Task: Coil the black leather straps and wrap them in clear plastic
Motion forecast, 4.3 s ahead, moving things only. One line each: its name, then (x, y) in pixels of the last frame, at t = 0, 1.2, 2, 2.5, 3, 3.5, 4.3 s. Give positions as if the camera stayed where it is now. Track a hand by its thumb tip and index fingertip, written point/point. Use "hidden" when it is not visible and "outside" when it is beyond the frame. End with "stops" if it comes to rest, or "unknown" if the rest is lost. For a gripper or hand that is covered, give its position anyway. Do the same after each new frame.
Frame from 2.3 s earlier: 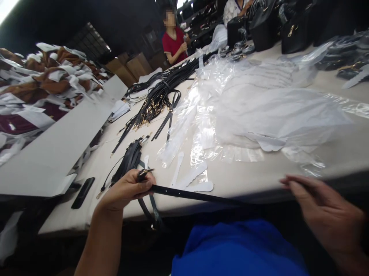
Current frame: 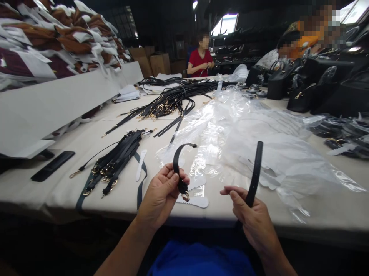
long black leather strap with holes: (252, 192) (239, 199) (240, 207) (217, 217) (208, 224) (212, 214) (203, 208)
short black strap with gold buckle: (176, 165) (183, 203) (204, 212) (186, 195) (183, 204) (202, 219) (202, 221)
left hand: (180, 174)/(179, 168) (189, 206)/(178, 204) (216, 217)/(221, 206) (191, 195)/(191, 188) (183, 189)/(185, 184) (208, 216)/(212, 208) (206, 221)/(208, 215)
right hand: (231, 191)/(226, 186) (216, 202)/(215, 200) (216, 212)/(215, 211) (221, 222)/(207, 213) (217, 231)/(207, 236) (218, 216)/(212, 224) (217, 221)/(210, 222)

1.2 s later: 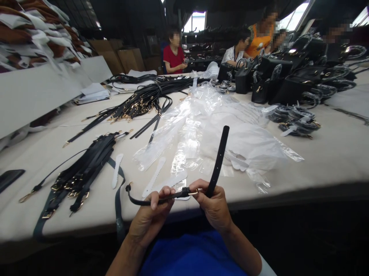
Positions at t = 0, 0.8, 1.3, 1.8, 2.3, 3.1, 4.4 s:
long black leather strap with holes: (212, 184) (214, 191) (197, 206) (189, 214) (191, 203) (183, 201) (211, 209)
short black strap with gold buckle: (161, 199) (182, 204) (165, 191) (163, 201) (182, 210) (184, 213) (187, 212)
left hand: (168, 201)/(157, 202) (193, 205)/(197, 194) (169, 191)/(171, 184) (161, 186)/(164, 181) (188, 206)/(191, 199) (188, 212)/(189, 206) (194, 214)/(193, 210)
right hand: (193, 192)/(192, 190) (195, 201)/(194, 200) (200, 209)/(188, 204) (197, 218)/(189, 225) (196, 204)/(192, 213) (196, 209)/(191, 212) (201, 210)/(198, 215)

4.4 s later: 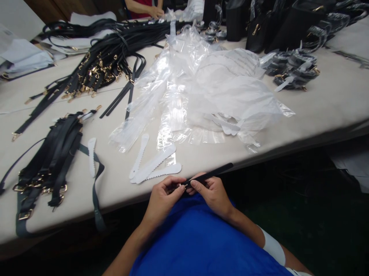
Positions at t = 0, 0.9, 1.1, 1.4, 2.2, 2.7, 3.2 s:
long black leather strap with holes: (202, 178) (207, 178) (207, 178) (208, 180) (208, 196) (206, 209) (206, 208)
short black strap with gold buckle: (178, 185) (179, 185) (180, 185) (179, 187) (182, 196) (185, 196) (187, 197)
left hand: (185, 186)/(185, 181) (190, 187)/(189, 182) (190, 186)/(189, 181) (190, 186)/(189, 182) (191, 193)/(189, 186) (192, 195)/(187, 190) (191, 198)/(189, 191)
right hand: (192, 182)/(190, 186) (200, 179)/(196, 184) (199, 180)/(195, 183) (197, 184)/(193, 186) (196, 197)/(193, 200) (195, 204)/(193, 204) (196, 204)/(193, 204)

